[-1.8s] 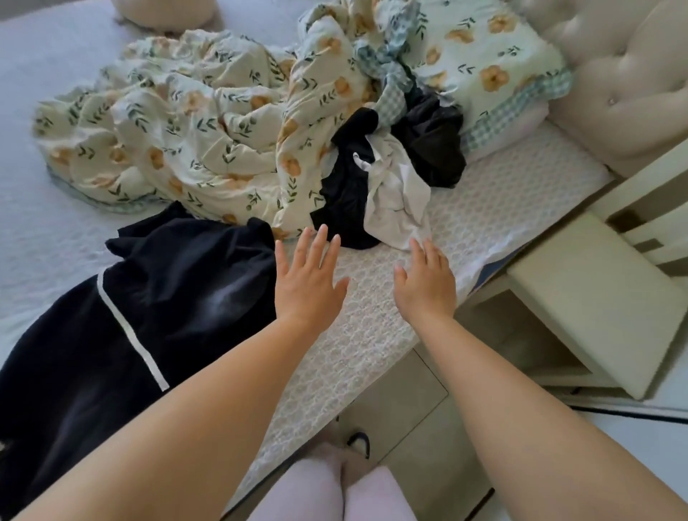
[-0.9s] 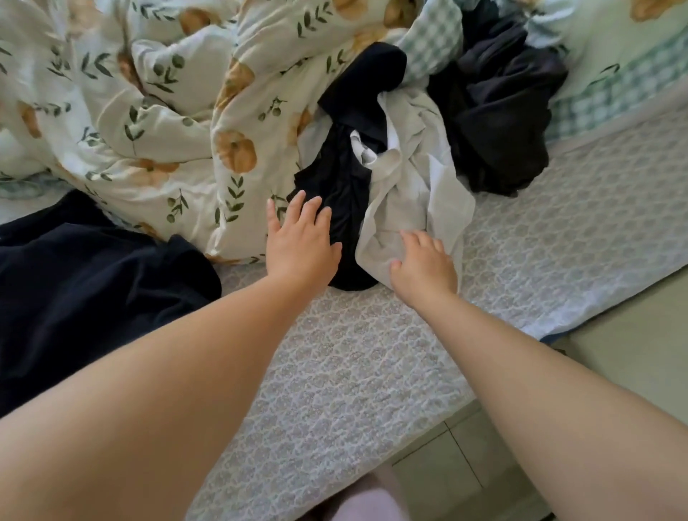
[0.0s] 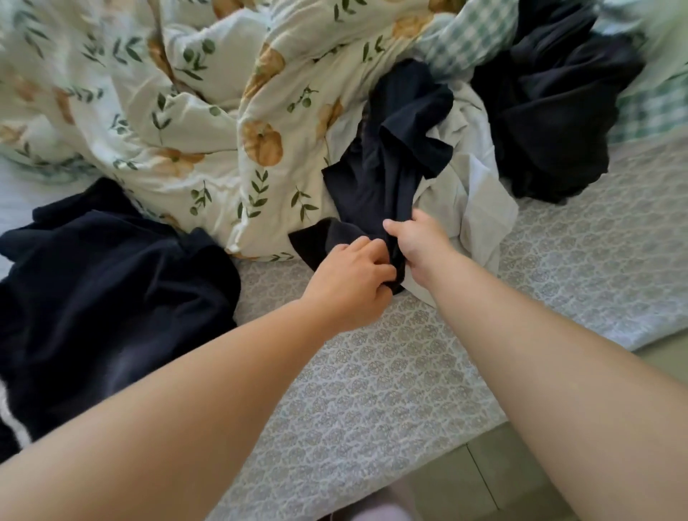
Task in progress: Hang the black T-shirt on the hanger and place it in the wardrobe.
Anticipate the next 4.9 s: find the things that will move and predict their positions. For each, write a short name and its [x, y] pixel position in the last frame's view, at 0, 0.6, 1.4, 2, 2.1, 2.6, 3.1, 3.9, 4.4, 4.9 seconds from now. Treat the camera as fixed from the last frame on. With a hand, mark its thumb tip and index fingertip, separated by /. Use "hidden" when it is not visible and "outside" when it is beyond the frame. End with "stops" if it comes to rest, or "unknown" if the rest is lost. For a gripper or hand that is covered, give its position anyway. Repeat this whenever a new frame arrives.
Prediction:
black T-shirt with pink print: [378, 177] [419, 211] [368, 353] [364, 362] [363, 354] [370, 374] [405, 498] hidden hidden hidden
left hand: [384, 282]/[379, 291] [344, 195]/[353, 234] [373, 464]/[396, 430] [358, 354]/[360, 338] [357, 366]/[373, 350] [319, 387]/[326, 295] outside unknown
right hand: [383, 217]/[384, 207] [434, 188]/[401, 192] [413, 348]/[433, 321] [380, 427]/[344, 416] [420, 384]/[429, 332] [475, 420]/[448, 402] unknown

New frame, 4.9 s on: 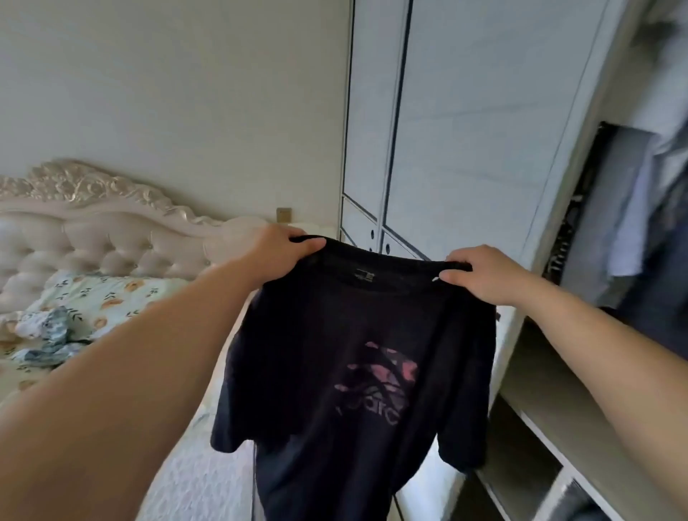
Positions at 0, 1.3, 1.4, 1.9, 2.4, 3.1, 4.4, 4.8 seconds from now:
black T-shirt with pink print: [360, 376] outside outside hidden hidden hidden outside outside
left hand: [325, 238]/[317, 251] outside outside unknown

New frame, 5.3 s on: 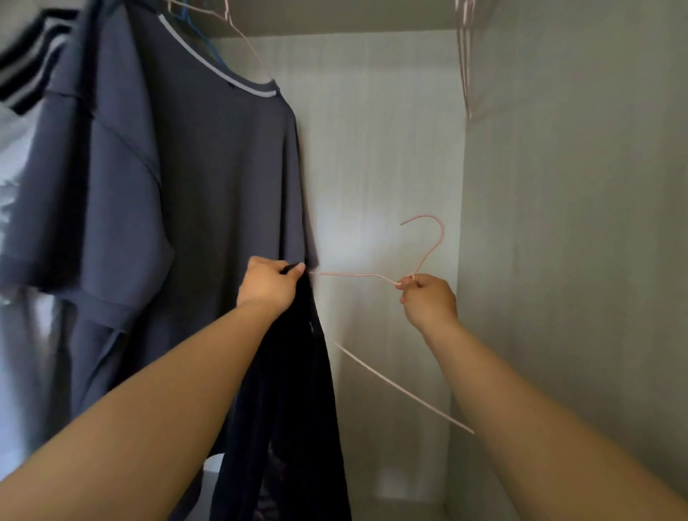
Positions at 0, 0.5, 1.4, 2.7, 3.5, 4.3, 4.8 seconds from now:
black T-shirt with pink print: [285, 408] [245, 425] [249, 424] [292, 421] [274, 425] [262, 418] [291, 419]
pink wire hanger: [398, 312] [391, 333] [380, 317] [374, 323] [353, 289] [311, 258] [313, 288]
left hand: [300, 261]/[291, 278] [262, 270]/[265, 284] [308, 269]/[278, 296] [347, 298]/[348, 297] [321, 270]/[317, 281] [270, 249]/[272, 252] [269, 278]/[277, 281]
right hand: [410, 284]/[393, 284] [414, 299]/[398, 303] [382, 288]/[371, 296] [382, 290]/[380, 313] [344, 310]/[350, 285] [341, 410]/[346, 397] [408, 365]/[393, 346]

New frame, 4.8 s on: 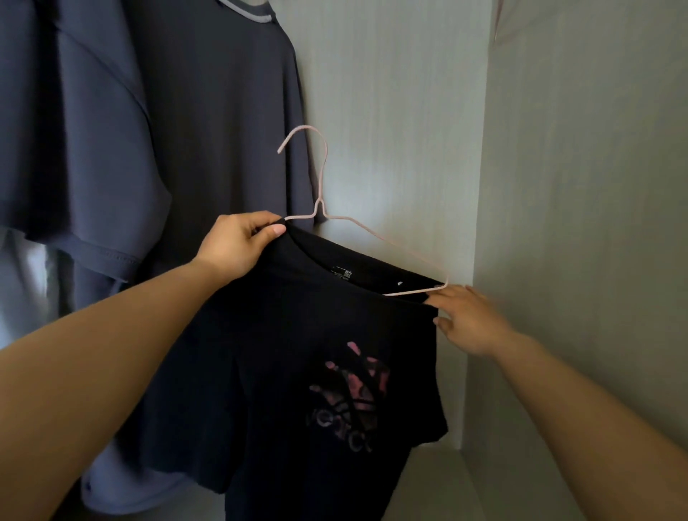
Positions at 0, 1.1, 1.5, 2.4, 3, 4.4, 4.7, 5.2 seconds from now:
black T-shirt with pink print: [312, 371] [358, 374] [352, 370] [363, 363] [372, 298] [387, 138] [369, 143] [348, 126]
pink wire hanger: [328, 234] [355, 216] [346, 213] [367, 184] [330, 103] hidden hidden outside
left hand: [280, 224]/[288, 228] [315, 221]/[320, 226] [303, 218]/[301, 229] [278, 196]/[274, 211] [243, 136]/[254, 150] outside [403, 98]/[336, 4] [325, 33]/[318, 27]
right hand: [431, 314]/[414, 296] [416, 234]/[401, 229] [400, 215]/[389, 229] [418, 193]/[404, 205] [452, 156]/[436, 173] unknown

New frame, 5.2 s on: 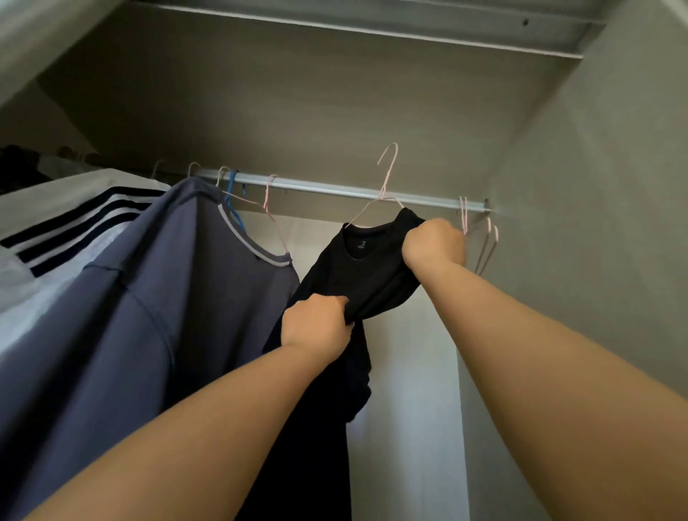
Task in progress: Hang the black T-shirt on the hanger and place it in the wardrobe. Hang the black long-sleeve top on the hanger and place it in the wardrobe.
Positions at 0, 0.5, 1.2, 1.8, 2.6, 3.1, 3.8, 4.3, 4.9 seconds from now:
black T-shirt with pink print: [333, 344] [320, 346] [321, 363] [295, 367] [244, 373] [231, 422] [231, 422] [231, 422] hidden
pink wire hanger: [382, 200] [382, 213] [352, 227] [327, 210] [263, 204] [270, 204] hidden hidden hidden
left hand: [350, 311]/[343, 302] [336, 291]/[331, 281] [336, 316]/[330, 301] [286, 294]/[278, 263] [217, 265]/[213, 261] [243, 368]/[255, 304] unknown
right hand: [428, 238]/[423, 242] [417, 241]/[411, 245] [379, 242]/[373, 247] [283, 225]/[283, 235] [219, 205]/[249, 211] [259, 308]/[281, 288] outside unknown

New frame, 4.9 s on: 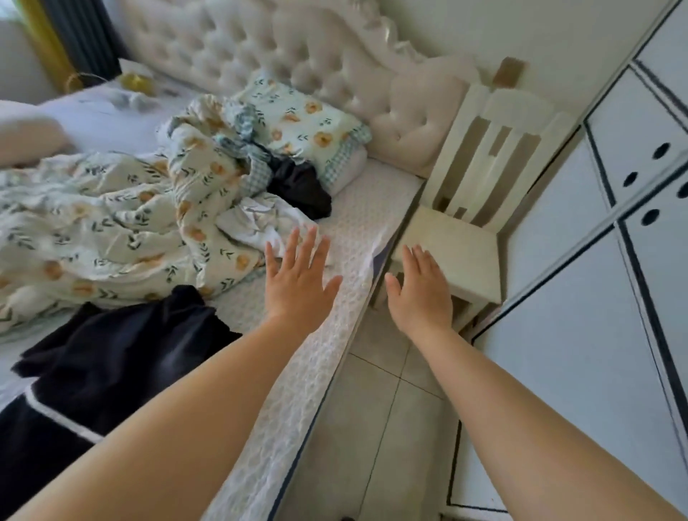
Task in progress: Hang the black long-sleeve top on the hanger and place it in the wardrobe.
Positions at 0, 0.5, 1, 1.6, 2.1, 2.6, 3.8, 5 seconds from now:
charcoal long-sleeve top: [299, 186] [299, 186] [299, 186] [299, 186] [299, 186] [302, 183] [297, 225] [306, 215]
left hand: [340, 270]/[324, 229] [284, 224]/[264, 201] [292, 195]/[273, 181] [273, 196]/[261, 181] [279, 208]/[270, 197] [285, 190]/[281, 199] [275, 245]/[263, 248] [297, 218]/[290, 211]
right hand: [390, 270]/[406, 240] [329, 217]/[337, 197] [329, 191]/[329, 177] [311, 193]/[310, 184] [305, 184]/[295, 175] [299, 184]/[306, 188] [317, 216]/[312, 218] [333, 208]/[331, 213]

